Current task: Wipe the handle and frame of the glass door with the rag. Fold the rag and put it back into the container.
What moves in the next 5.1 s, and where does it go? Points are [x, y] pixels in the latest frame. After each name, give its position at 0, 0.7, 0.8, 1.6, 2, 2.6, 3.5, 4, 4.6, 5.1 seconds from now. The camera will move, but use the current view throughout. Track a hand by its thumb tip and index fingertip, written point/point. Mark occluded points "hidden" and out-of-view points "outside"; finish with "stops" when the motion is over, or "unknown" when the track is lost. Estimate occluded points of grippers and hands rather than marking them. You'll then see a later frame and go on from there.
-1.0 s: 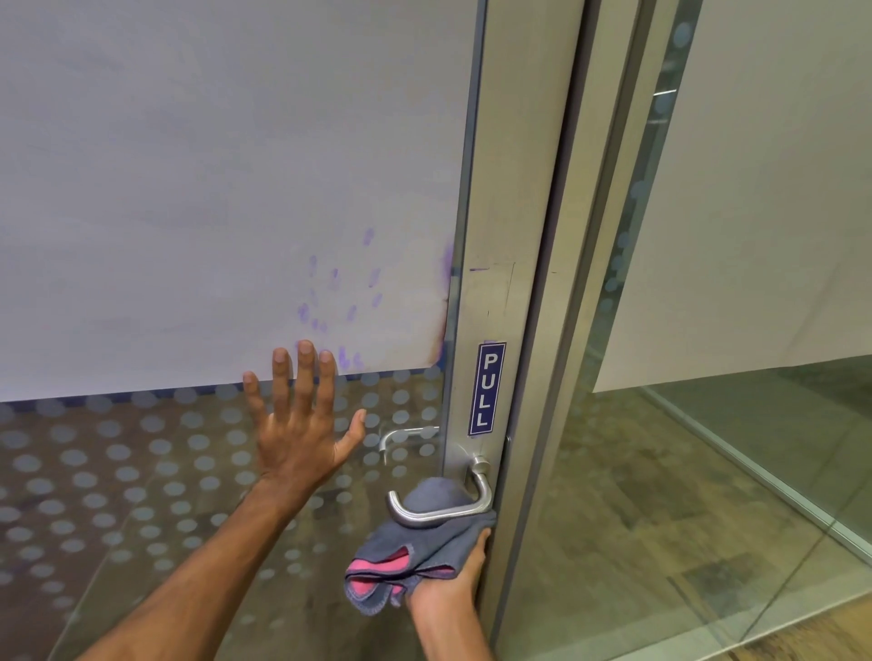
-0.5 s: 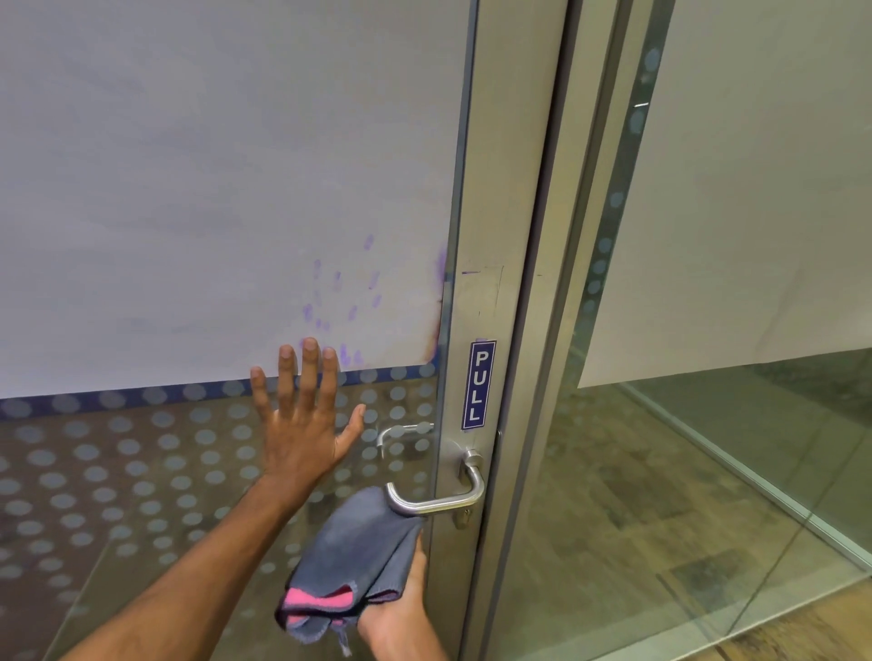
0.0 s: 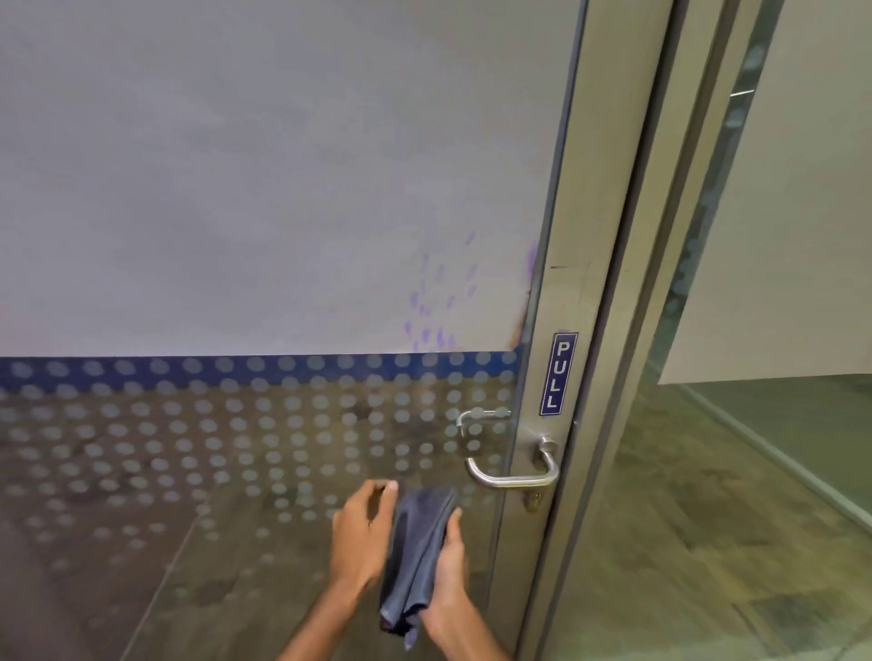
gray and pink rag: [414, 559] [447, 585] [475, 582] outside outside hidden hidden hidden hidden hidden
left hand: [391, 483]/[401, 494] [438, 529]/[462, 536] [448, 526]/[472, 538] [841, 657]/outside outside unknown
right hand: [442, 508]/[411, 515] [458, 536]/[463, 509] [502, 539]/[490, 522] outside outside unknown

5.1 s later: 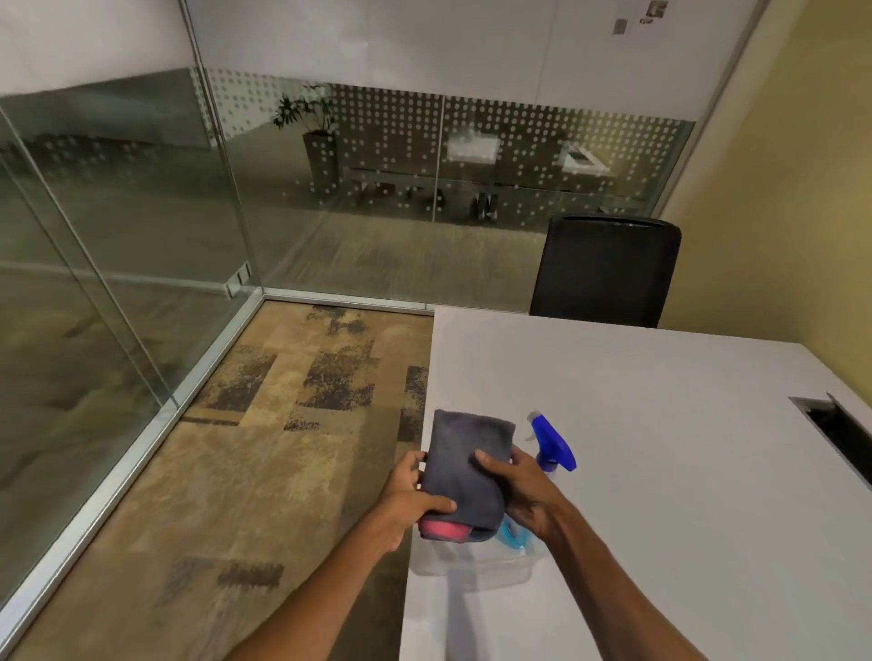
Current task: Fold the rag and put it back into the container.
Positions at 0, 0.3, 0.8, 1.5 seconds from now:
gray and pink rag: [466, 474] [468, 512] [466, 518] [461, 522]
left hand: [458, 516]/[435, 469] [464, 554]/[441, 510] [464, 535]/[439, 499] [460, 554]/[445, 497]
right hand: [472, 457]/[469, 448] [472, 494]/[476, 479] [475, 509]/[473, 504] [458, 549]/[460, 481]

